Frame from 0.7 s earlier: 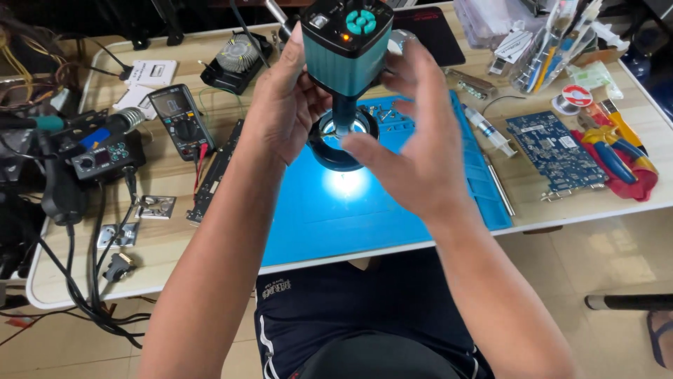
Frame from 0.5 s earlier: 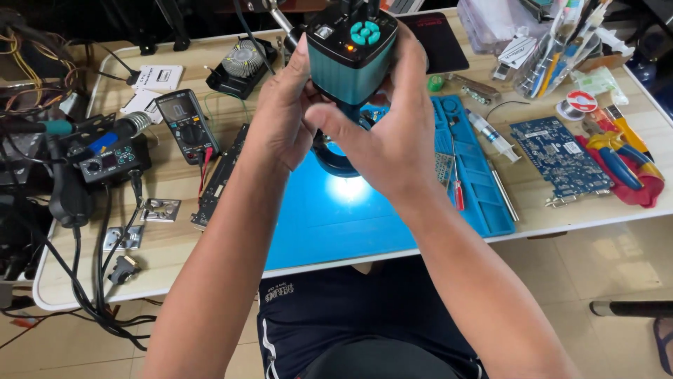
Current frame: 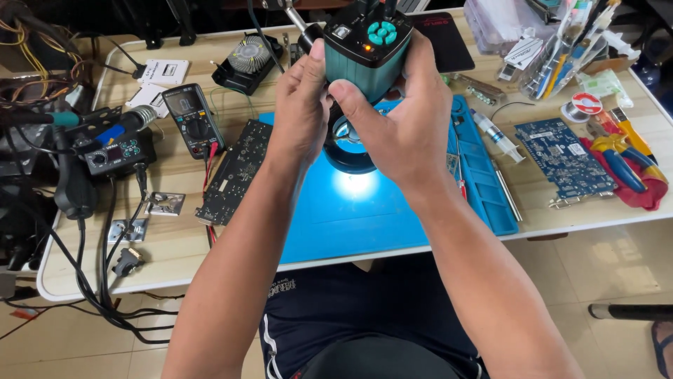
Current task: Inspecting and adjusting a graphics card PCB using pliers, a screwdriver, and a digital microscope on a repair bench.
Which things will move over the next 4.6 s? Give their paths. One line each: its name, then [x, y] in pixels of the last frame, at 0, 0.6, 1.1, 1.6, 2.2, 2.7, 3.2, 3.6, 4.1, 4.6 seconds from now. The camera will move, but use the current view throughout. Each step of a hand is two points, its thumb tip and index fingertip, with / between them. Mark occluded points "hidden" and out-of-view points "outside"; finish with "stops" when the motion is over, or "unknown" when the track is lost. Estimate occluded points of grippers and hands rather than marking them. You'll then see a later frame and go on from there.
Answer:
teal digital microscope with ring light: [363, 82] [357, 87] stops
left hand: [318, 46]/[352, 59] [338, 192]/[340, 196] [357, 189]/[342, 186] [338, 182]/[328, 188] [297, 168]/[301, 167] [360, 129]/[341, 98] [361, 125]/[342, 101] [359, 125]/[342, 101] [357, 127]/[342, 97] [357, 127]/[342, 95]
right hand: [338, 87]/[381, 31] [493, 175]/[505, 164] [501, 193]/[501, 176] [499, 189]/[499, 176] [496, 188]/[500, 179] stops

